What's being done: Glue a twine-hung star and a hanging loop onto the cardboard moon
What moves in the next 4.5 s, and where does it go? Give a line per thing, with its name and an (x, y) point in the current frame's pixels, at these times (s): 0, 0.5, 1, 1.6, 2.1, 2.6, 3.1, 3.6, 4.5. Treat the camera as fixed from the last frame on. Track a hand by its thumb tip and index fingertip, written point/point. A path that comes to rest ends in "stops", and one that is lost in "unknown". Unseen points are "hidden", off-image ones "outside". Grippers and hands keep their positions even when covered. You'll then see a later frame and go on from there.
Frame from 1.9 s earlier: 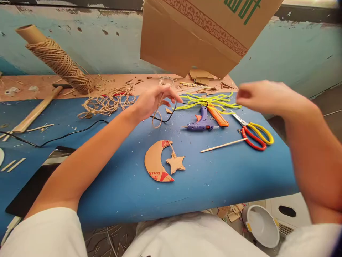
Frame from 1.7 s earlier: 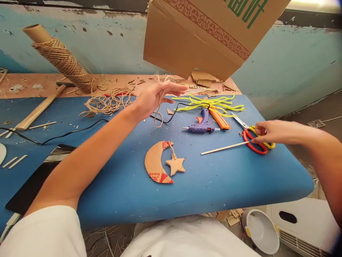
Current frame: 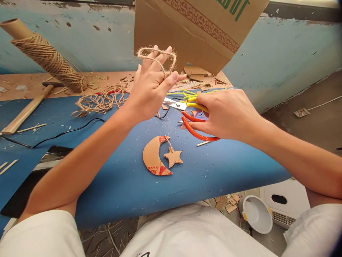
short piece of jute twine: (156, 54) (157, 56) (115, 28) (137, 94) (171, 58) (149, 92) (143, 104) (141, 105) (146, 112)
scissors with red and yellow handles: (190, 111) (191, 111) (210, 95) (248, 115) stops
left hand: (183, 74)/(186, 85) (184, 74)/(184, 86) (148, 58)/(149, 81) (129, 96)/(122, 97) (164, 83)/(151, 100) (157, 110)/(161, 130) (132, 126)/(124, 133) (127, 133)/(131, 133) (148, 137)/(150, 145)
right hand: (185, 120)/(205, 116) (184, 120)/(208, 117) (202, 101)/(219, 100) (246, 119)/(253, 118) (181, 125)/(176, 81) (145, 95)/(154, 98) (163, 111)/(161, 111) (157, 120)/(155, 121) (163, 129)/(164, 134)

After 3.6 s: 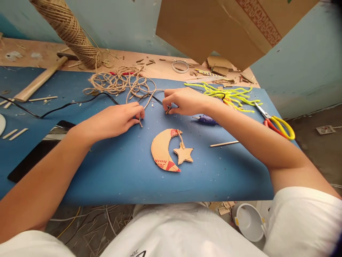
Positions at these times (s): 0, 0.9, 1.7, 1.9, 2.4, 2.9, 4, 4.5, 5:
short piece of jute twine: (156, 91) (162, 100) (161, 100) (160, 99) (169, 106) (163, 101) (156, 102) (156, 101) (159, 109)
blue hot glue gun: (206, 120) (206, 120) (206, 120) (206, 120) (206, 120) (214, 117) (220, 102) (213, 105) (198, 112)
left hand: (137, 120)/(141, 121) (159, 128)/(160, 137) (160, 129)/(161, 135) (160, 131)/(161, 134) (160, 121)/(165, 121) (169, 123)/(170, 128) (165, 101)/(160, 103) (161, 91)/(153, 95) (169, 109)/(166, 113)
right hand: (171, 112)/(168, 112) (177, 122)/(177, 128) (170, 119)/(165, 124) (172, 122)/(167, 124) (206, 101)/(199, 104) (222, 113)/(207, 113) (206, 109)/(214, 107) (203, 115)/(216, 116) (199, 121)/(207, 119)

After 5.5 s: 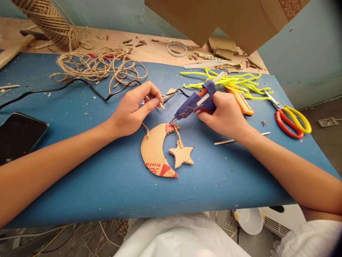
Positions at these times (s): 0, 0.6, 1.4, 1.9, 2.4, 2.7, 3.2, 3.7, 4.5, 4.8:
short piece of jute twine: (149, 99) (149, 100) (150, 100) (150, 101) (150, 101) (150, 101) (150, 102) (147, 91) stops
blue hot glue gun: (198, 102) (199, 101) (197, 102) (198, 102) (199, 102) (200, 102) (199, 104) (220, 82) (215, 85) (220, 82)
left hand: (160, 100)/(160, 105) (159, 101)/(161, 105) (162, 102)/(161, 105) (163, 102)/(162, 106) (162, 103)/(162, 106) (161, 103)/(162, 107) (161, 104)/(163, 108) (167, 114)/(167, 120) (170, 117)/(171, 121) (170, 117)/(171, 122)
right hand: (200, 113)/(203, 109) (202, 111)/(206, 109) (200, 113)/(201, 110) (202, 113)/(196, 106) (201, 112)/(194, 104) (203, 113)/(197, 106) (202, 115)/(192, 104) (211, 98)/(219, 93) (209, 97)/(216, 91) (209, 93)/(217, 81)

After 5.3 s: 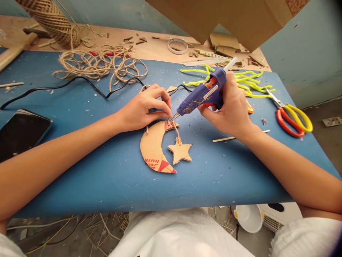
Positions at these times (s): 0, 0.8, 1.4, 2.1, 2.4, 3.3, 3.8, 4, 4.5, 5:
blue hot glue gun: (204, 94) (197, 98) (196, 98) (198, 97) (198, 97) (201, 96) (200, 96) (200, 97) (201, 96) (200, 99)
right hand: (197, 107)/(208, 87) (198, 111)/(201, 92) (198, 111)/(199, 92) (200, 110)/(202, 91) (201, 110)/(202, 88) (201, 108)/(205, 88) (201, 108)/(205, 88) (200, 107)/(204, 89) (197, 106)/(203, 90) (195, 108)/(202, 91)

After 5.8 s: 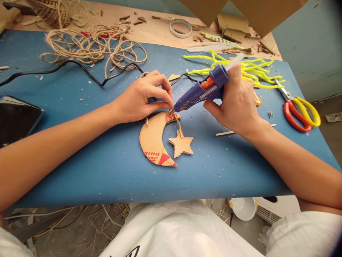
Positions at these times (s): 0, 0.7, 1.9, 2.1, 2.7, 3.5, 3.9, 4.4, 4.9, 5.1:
short piece of jute twine: (145, 74) (146, 74) (160, 80) (152, 73) (154, 76) (157, 73) (156, 72) (150, 71) stops
blue hot glue gun: (205, 89) (205, 88) (204, 95) (203, 94) (204, 89) (204, 87) (209, 80) (200, 81) (192, 94) (192, 94)
left hand: (173, 106)/(172, 112) (173, 106)/(173, 112) (156, 110)/(155, 103) (152, 129)/(149, 120) (146, 116)/(145, 122) (149, 125)/(160, 128) (143, 128)/(161, 128) (143, 130)/(160, 127) (143, 131)/(156, 127) (144, 128)/(150, 126)
right hand: (203, 102)/(210, 78) (206, 101)/(211, 80) (207, 101)/(207, 89) (207, 101)/(203, 87) (206, 97)/(205, 83) (205, 98)/(205, 83) (206, 92)/(211, 75) (187, 96)/(195, 84) (193, 106)/(195, 95) (195, 106)/(196, 97)

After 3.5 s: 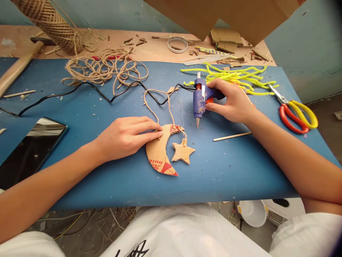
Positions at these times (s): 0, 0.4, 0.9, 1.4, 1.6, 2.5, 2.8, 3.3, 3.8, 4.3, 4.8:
short piece of jute twine: (157, 91) (156, 90) (151, 90) stops
blue hot glue gun: (201, 97) (204, 91) (195, 95) (190, 104) (189, 105) stops
left hand: (152, 135)/(162, 137) (147, 138)/(163, 137) (147, 139)/(162, 136) (147, 140)/(158, 136) (148, 137)/(153, 135) (148, 140)/(148, 139) (149, 141)/(147, 139) stops
right hand: (202, 107)/(201, 94) (202, 102)/(206, 87) (185, 108)/(192, 96) (191, 115)/(193, 105) (193, 115)/(193, 107) (194, 114)/(189, 106) (194, 114)/(189, 107) (195, 114)/(190, 108) (195, 115)/(190, 110) (194, 115)/(192, 111) (195, 116)/(192, 113)

